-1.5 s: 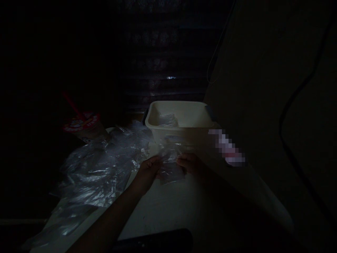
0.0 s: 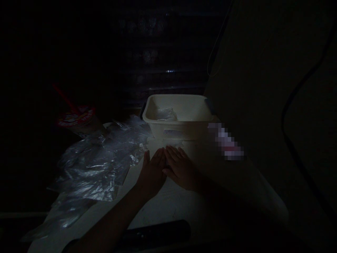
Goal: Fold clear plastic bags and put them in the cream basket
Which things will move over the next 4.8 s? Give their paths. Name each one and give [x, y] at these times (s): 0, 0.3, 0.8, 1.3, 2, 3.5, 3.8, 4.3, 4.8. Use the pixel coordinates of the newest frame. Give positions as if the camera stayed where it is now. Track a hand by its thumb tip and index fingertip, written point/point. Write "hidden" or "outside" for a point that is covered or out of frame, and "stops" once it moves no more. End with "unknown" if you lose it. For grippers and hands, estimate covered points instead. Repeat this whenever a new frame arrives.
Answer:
clear plastic bag: [166, 156] [166, 157] [166, 157] [166, 157] [166, 158] [178, 169] [177, 171] [176, 173] [172, 171]
left hand: [167, 169]/[168, 153] [166, 170]/[167, 154] [166, 170]/[166, 154] [167, 170]/[167, 154] [166, 170]/[167, 154] [178, 183]/[177, 157] [174, 171]/[173, 154] [168, 168]/[168, 158] [166, 159]/[168, 158]
right hand: [163, 170]/[163, 152] [164, 171]/[164, 153] [164, 172]/[164, 153] [163, 172]/[164, 153] [163, 172]/[165, 153] [178, 164]/[176, 159] [177, 166]/[177, 164] [179, 163]/[179, 162] [175, 162]/[177, 163]

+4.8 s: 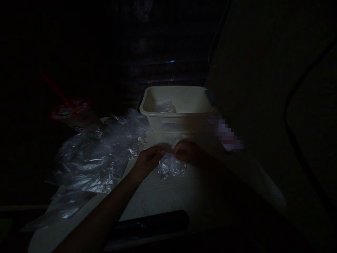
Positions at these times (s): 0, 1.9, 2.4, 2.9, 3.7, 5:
clear plastic bag: [171, 164] [163, 103] [161, 109] [162, 107] [156, 111] [163, 106]
left hand: [164, 152]/[167, 151] [143, 103]/[144, 94] [143, 104]/[147, 95] [144, 105]/[146, 96] [144, 105]/[145, 96] [154, 141]/[159, 139]
right hand: [174, 156]/[175, 156] [168, 95]/[168, 100] [162, 98]/[162, 101] [161, 96]/[162, 96] [157, 113]/[153, 108] [174, 139]/[170, 139]

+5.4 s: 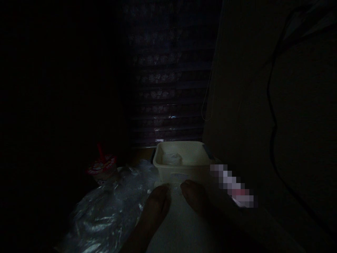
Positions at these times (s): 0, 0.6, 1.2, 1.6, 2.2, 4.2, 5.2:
clear plastic bag: [174, 190] [177, 197] [173, 196] [173, 200] [179, 213] [175, 217] [182, 211]
right hand: [185, 188]/[183, 193] [184, 181]/[185, 191] [186, 182]/[188, 191] [183, 187]/[187, 199] [180, 190]/[187, 200] [200, 184]/[197, 182] [187, 192]/[186, 195]

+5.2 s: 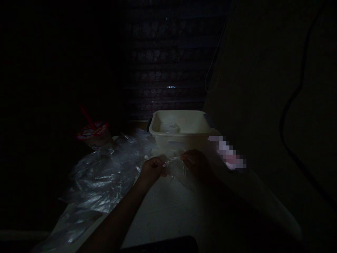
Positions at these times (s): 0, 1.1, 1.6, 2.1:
clear plastic bag: [176, 171] [174, 172] [177, 184] [183, 193]
left hand: [167, 163]/[161, 170] [156, 158]/[158, 156] [146, 182]/[149, 176] [161, 206]/[169, 187]
right hand: [182, 157]/[181, 160] [187, 152]/[184, 154] [205, 148]/[203, 149] [204, 159]/[198, 153]

